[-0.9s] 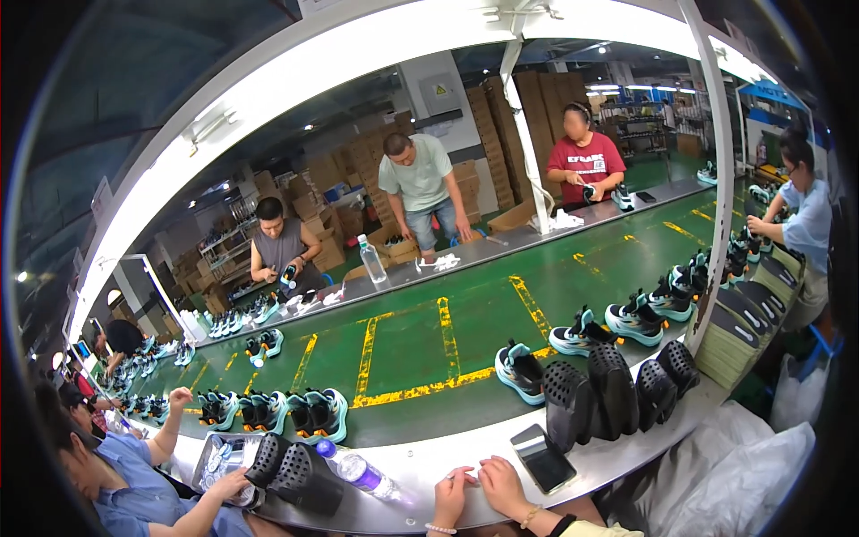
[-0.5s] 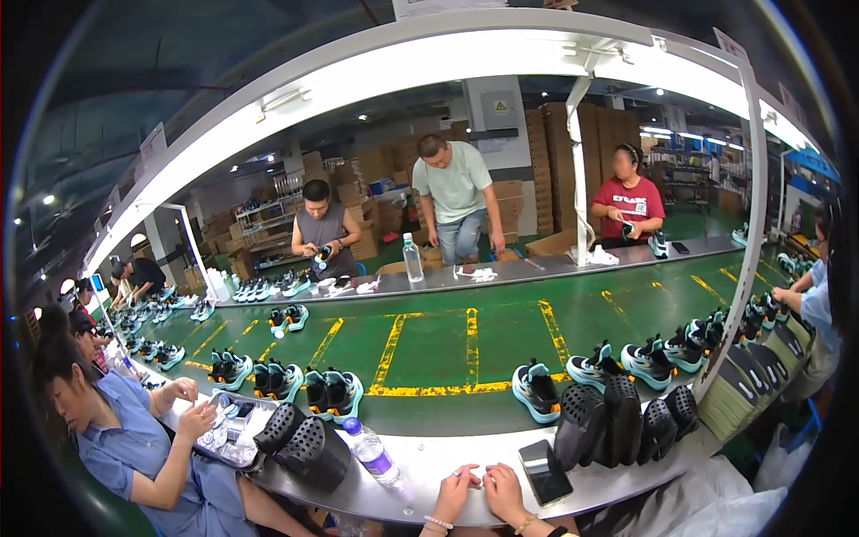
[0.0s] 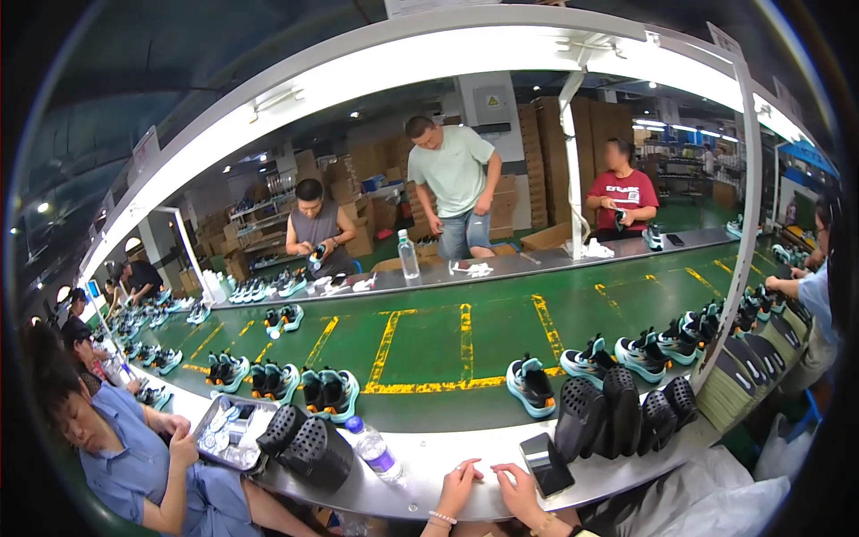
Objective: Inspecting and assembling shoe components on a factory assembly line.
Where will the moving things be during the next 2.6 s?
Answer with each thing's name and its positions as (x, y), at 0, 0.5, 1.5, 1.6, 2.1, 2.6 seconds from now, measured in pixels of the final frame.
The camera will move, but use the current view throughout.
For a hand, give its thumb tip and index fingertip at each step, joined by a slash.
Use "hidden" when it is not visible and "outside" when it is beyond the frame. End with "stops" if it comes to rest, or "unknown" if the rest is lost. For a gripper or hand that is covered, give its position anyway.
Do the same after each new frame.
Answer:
left hand: (471, 466)/(479, 461) (468, 467)/(476, 469) (509, 417)/(509, 399) (520, 414)/(520, 396) (522, 413)/(524, 396) (530, 396)/(526, 377)
right hand: (503, 473)/(500, 469) (682, 411)/(686, 402) (680, 418)/(680, 414) (677, 420)/(679, 416) (675, 426)/(674, 427) (676, 433)/(675, 432)

